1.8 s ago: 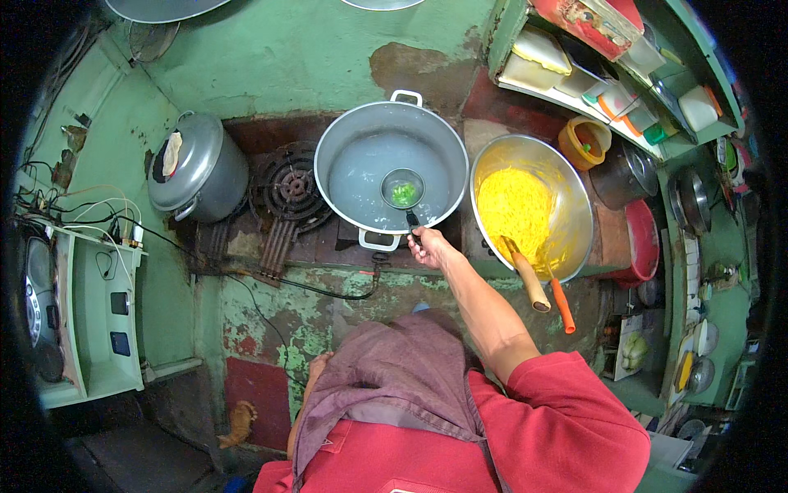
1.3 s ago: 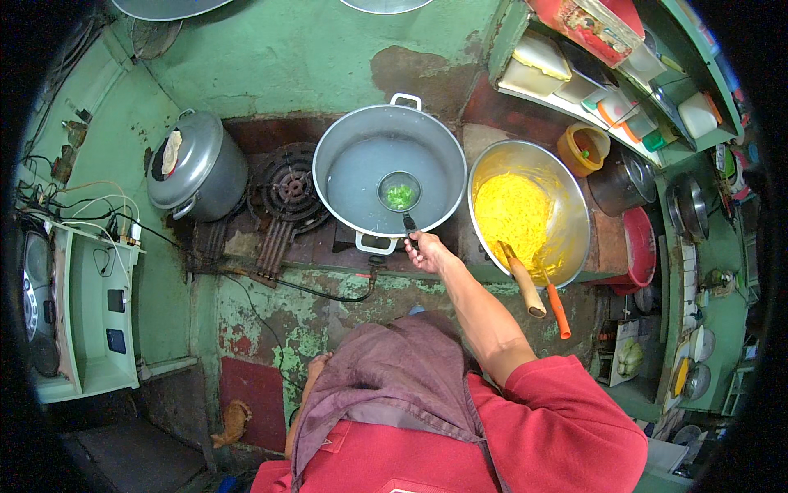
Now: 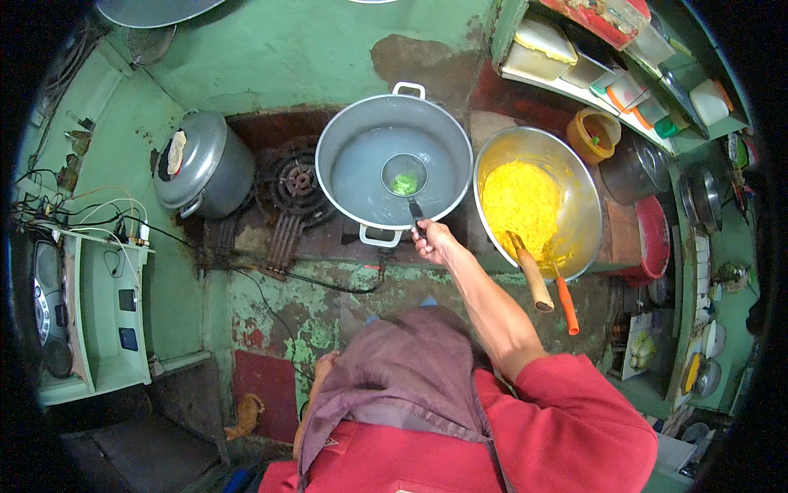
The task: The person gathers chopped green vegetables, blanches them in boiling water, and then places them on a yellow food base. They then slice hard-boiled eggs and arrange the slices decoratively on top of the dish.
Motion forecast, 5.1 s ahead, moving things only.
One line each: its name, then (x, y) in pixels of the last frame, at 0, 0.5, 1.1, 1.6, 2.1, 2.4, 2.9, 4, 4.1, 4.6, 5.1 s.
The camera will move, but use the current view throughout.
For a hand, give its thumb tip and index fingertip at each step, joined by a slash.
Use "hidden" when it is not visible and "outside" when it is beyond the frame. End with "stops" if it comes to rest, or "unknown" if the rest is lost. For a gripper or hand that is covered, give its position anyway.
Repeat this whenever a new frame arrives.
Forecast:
mesh strainer with black handle: (405, 176) (410, 186) (410, 186) (411, 186) (402, 191) (383, 190) (403, 156) (396, 167) (400, 175) (405, 190) (407, 190)
portion of chopped green vegetables: (404, 185) (414, 191) (414, 189) (410, 190) (407, 191) (382, 190) hidden (398, 174) (397, 176) (405, 198) (407, 196)
left hand: (339, 355)/(341, 353) (347, 348)/(349, 344) (359, 344)/(361, 342) (343, 343)/(347, 342) (325, 348)/(330, 348) (331, 357)/(336, 358) (325, 355)/(330, 354) (329, 353)/(333, 352) (331, 357)/(335, 356) (313, 340)/(319, 339) (320, 356)/(323, 355)
right hand: (419, 222)/(415, 230) (420, 226)/(417, 232) (417, 225)/(415, 232) (421, 223)/(418, 229) (411, 224)/(412, 232) (396, 205)/(392, 209) (414, 184)/(418, 189) (413, 207)/(412, 216) (416, 211)/(415, 221) (420, 226)/(417, 235) (419, 220)/(416, 230)

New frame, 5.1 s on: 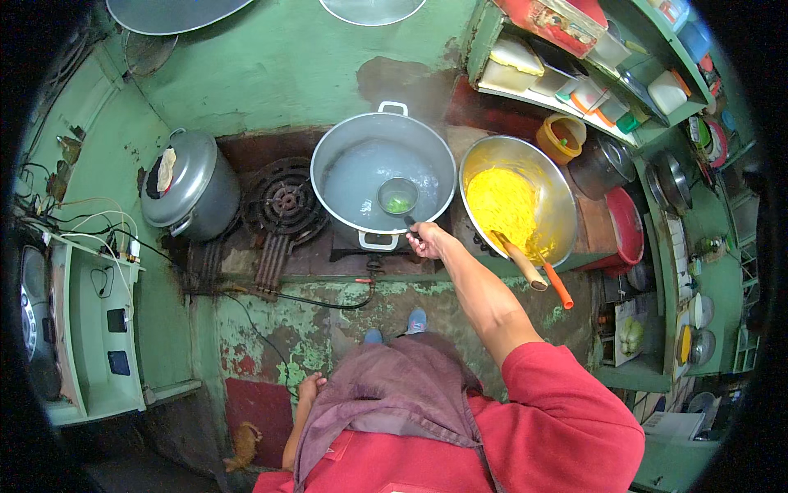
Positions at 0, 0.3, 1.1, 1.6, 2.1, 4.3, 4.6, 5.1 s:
mesh strainer with black handle: (398, 198) (396, 199) (399, 195) (402, 196) (398, 155) (550, 193) (630, 176) (680, 237)
portion of chopped green vegetables: (398, 205) (398, 206) (398, 204) (399, 201) (395, 163) (541, 202) (634, 178) (672, 237)
left hand: (319, 372)/(322, 372) (323, 381)/(326, 381) (330, 357)/(334, 356) (340, 360)/(338, 355) (327, 362)/(330, 361) (394, 320)/(395, 324) (465, 256)/(463, 263) (538, 284)/(534, 290)
right hand: (410, 227)/(409, 235) (410, 226)/(407, 234) (410, 233)/(409, 240) (411, 229)/(412, 236) (421, 206)/(420, 217) (574, 243)/(572, 254) (614, 250)/(604, 243) (671, 261)/(670, 267)

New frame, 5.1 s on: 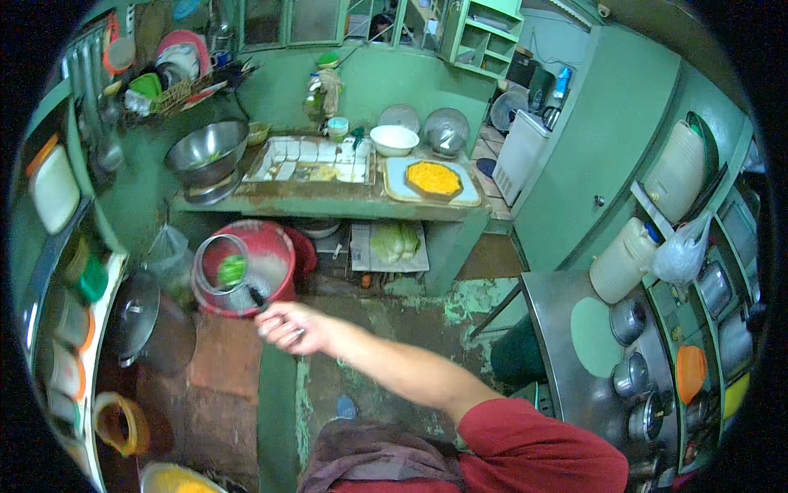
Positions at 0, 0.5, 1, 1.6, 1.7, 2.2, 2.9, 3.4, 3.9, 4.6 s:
mesh strainer with black handle: (224, 267) (476, 154) (447, 153) (429, 139) (388, 137) (208, 150) stops
portion of chopped green vegetables: (232, 270) (486, 161) (437, 178) stops
small metal knife: hidden hidden hidden hidden hidden hidden (433, 125) (439, 144) (452, 133) (452, 163)
left hand: (298, 461)/(304, 466) (269, 364)/(274, 367) (312, 345)/(317, 352) (321, 314)/(324, 318) (320, 312)/(323, 316) (287, 305)/(292, 309) (295, 240)/(295, 249) (352, 233)/(354, 244) (370, 204)/(370, 213) (379, 188)/(379, 196)
right hand: (264, 314)/(273, 316) (482, 183)/(485, 186) (457, 213)/(462, 215) (448, 189)/(447, 195) (414, 188)/(412, 192) (226, 166)/(230, 168) (417, 157)/(415, 156) (448, 144)/(444, 142) (463, 142)/(462, 141) (465, 183)/(465, 182)

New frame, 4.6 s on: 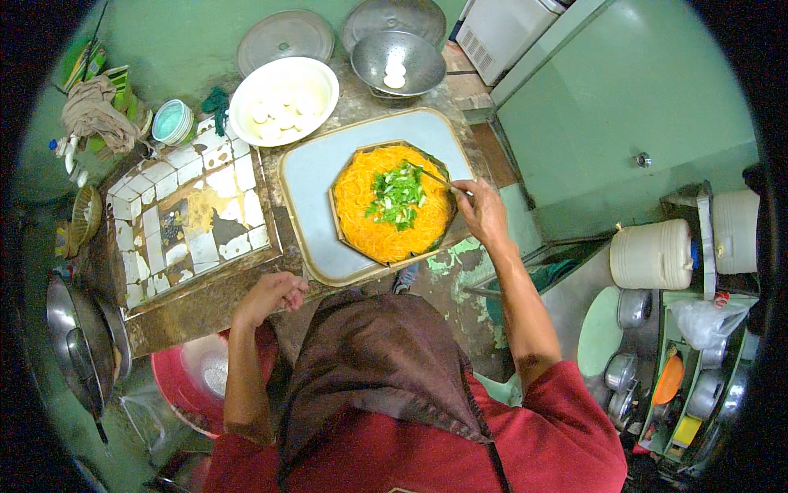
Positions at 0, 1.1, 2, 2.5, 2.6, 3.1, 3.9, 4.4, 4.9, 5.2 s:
small metal knife: (437, 179) (433, 228) (416, 241) (424, 223) (430, 221) (416, 200) (408, 165) (426, 167) (424, 178) (406, 171)
left hand: (296, 280)/(303, 290) (316, 275)/(323, 286) (315, 272)/(322, 284) (310, 276)/(318, 285) (309, 278)/(316, 287) (314, 280)/(321, 290) (320, 284)/(329, 292) (326, 273)/(333, 282) (325, 264)/(333, 275) (330, 262)/(338, 273)
right hand: (462, 195)/(460, 187) (439, 243)/(439, 234) (426, 262)/(422, 250) (441, 243)/(436, 232) (446, 241)/(444, 230) (436, 210)/(430, 199) (429, 173)/(417, 164) (449, 177)/(441, 170) (447, 189)/(438, 180) (430, 183)/(422, 174)

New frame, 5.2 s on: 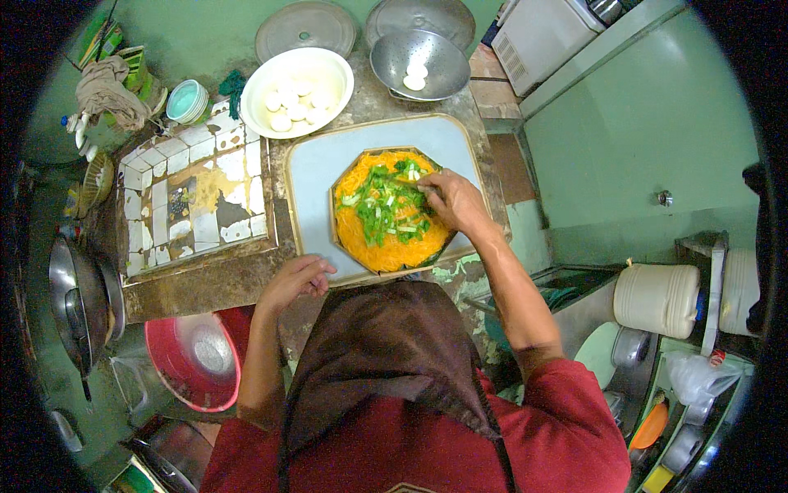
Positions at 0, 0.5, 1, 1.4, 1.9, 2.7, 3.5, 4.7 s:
small metal knife: (406, 184) (425, 239) (400, 249) (430, 263) (468, 224) (450, 228) (387, 258) (479, 228)
left hand: (322, 262)/(330, 273) (318, 275)/(325, 286) (312, 272)/(317, 284) (313, 283)/(320, 293) (332, 284)/(339, 293) (343, 333)/(352, 339) (287, 309)/(296, 320) (406, 85)/(414, 79)
right hand: (435, 196)/(427, 185) (447, 258)/(441, 245) (420, 266)/(417, 252) (448, 276)/(447, 262) (488, 234)/(484, 222) (475, 233)/(467, 223) (414, 286)/(412, 274) (497, 259)/(497, 242)

